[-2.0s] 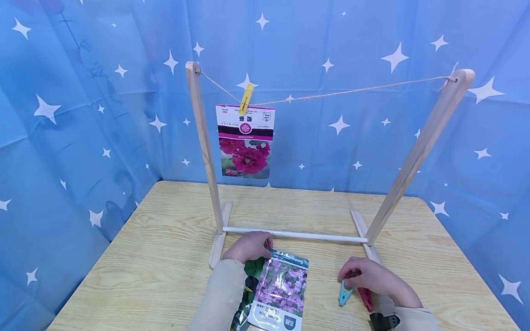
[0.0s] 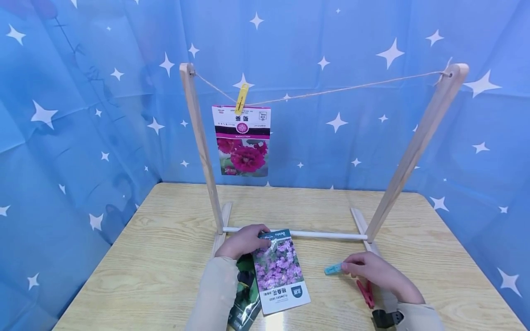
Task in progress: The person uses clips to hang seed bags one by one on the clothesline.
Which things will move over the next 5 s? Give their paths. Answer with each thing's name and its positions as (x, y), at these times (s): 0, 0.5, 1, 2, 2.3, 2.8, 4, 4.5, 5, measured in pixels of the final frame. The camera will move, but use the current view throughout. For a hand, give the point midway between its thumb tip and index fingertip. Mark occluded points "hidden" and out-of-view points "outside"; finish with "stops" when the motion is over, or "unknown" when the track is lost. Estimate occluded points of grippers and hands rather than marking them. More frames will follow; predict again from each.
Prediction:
purple flower seed packet: (279, 270) (278, 272) (277, 268) (279, 261) (280, 257) (288, 251) (292, 245) stops
turquoise clothespin: (335, 269) (336, 270) (338, 270) (338, 271) (339, 270) (340, 270) (352, 256) (353, 251) (355, 247)
left hand: (278, 238) (279, 242) (278, 235) (277, 230) (278, 222) (278, 224) stops
right hand: (350, 268) (351, 268) (353, 269) (353, 270) (354, 269) (355, 268) (366, 254) (368, 251) (369, 248)

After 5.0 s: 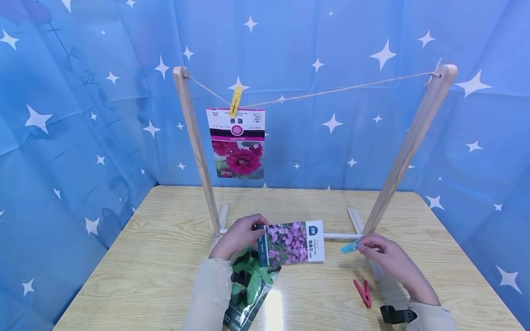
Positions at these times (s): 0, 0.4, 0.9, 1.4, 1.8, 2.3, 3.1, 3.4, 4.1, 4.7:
purple flower seed packet: (291, 243) (293, 239) (294, 226) (293, 210) (293, 202) (295, 195) (292, 185) (290, 180) (293, 171) (292, 165)
turquoise clothespin: (351, 246) (352, 246) (352, 245) (352, 244) (350, 243) (348, 236) (353, 213) (353, 207) (367, 183) (357, 167)
left hand: (274, 228) (274, 225) (273, 218) (268, 208) (266, 204) (267, 201) (264, 197) (262, 194) (263, 189) (265, 187)
right hand: (365, 247) (365, 246) (365, 246) (366, 244) (365, 243) (363, 235) (369, 215) (368, 208) (386, 186) (373, 173)

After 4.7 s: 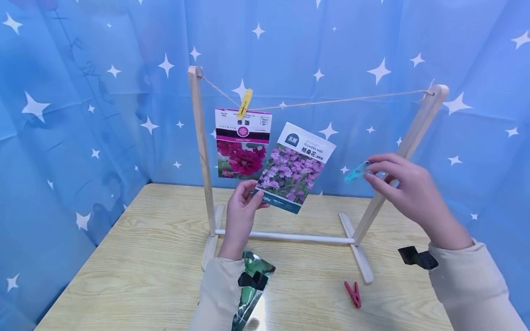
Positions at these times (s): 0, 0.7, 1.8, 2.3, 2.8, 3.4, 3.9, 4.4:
purple flower seed packet: (295, 168) (302, 162) (300, 158) (296, 156) (293, 155) (293, 154) (293, 154) (297, 156)
turquoise clothespin: (357, 172) (356, 151) (345, 125) (338, 108) (331, 100) (329, 94) (319, 101) (312, 109)
right hand: (372, 178) (373, 153) (360, 123) (356, 106) (351, 93) (346, 88) (334, 92) (324, 99)

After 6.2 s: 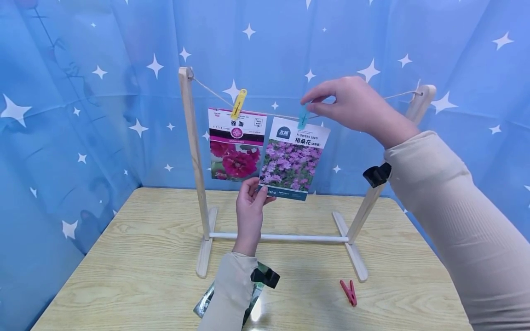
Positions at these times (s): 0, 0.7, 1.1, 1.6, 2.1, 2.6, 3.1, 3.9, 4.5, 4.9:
left hand: (270, 183) (267, 183) (263, 183) (261, 183) (262, 186) (288, 203) (317, 236) (310, 237) (284, 235) (266, 237)
right hand: (312, 105) (313, 108) (324, 121) (346, 161) (358, 183) (358, 201) (353, 222) (349, 233) (345, 247) (340, 258)

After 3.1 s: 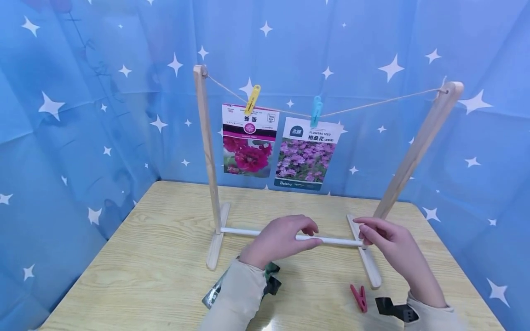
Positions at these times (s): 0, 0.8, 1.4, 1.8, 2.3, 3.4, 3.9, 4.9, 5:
green leaf seed packet: (242, 291) (242, 291) (242, 291) (242, 291) (242, 291) (257, 287) (259, 290) (264, 291) (264, 292)
red clothespin: (359, 298) (359, 298) (359, 298) (359, 298) (359, 298) (359, 298) (362, 297) (353, 281) (353, 282)
left hand: (327, 238) (320, 238) (293, 235) (276, 236) (270, 238) (262, 253) stops
right hand: (366, 226) (362, 237) (358, 252) (352, 263) (348, 272) (348, 279) (354, 280) (344, 262) (344, 263)

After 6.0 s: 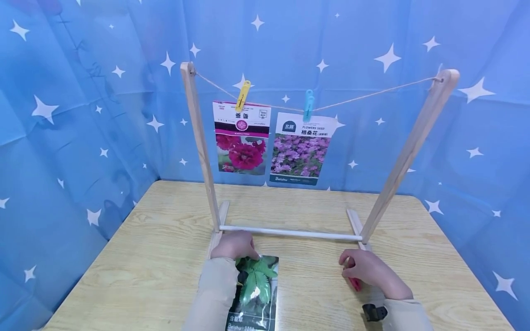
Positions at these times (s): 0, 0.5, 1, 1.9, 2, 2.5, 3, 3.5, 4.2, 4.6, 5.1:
green leaf seed packet: (253, 295) (253, 295) (256, 291) (257, 279) (257, 276) (260, 263) (266, 262) (268, 260) (270, 272) (271, 267) (274, 262)
red clothespin: (354, 281) (353, 280) (350, 273) (344, 268) (343, 268) (342, 269) (338, 259) stops
left hand: (260, 258) (257, 261) (253, 256) (261, 237) (261, 234) (259, 224) (259, 223) (262, 224) (265, 235) (267, 229) (264, 230)
right hand: (349, 270) (347, 266) (346, 260) (349, 259) (349, 260) stops

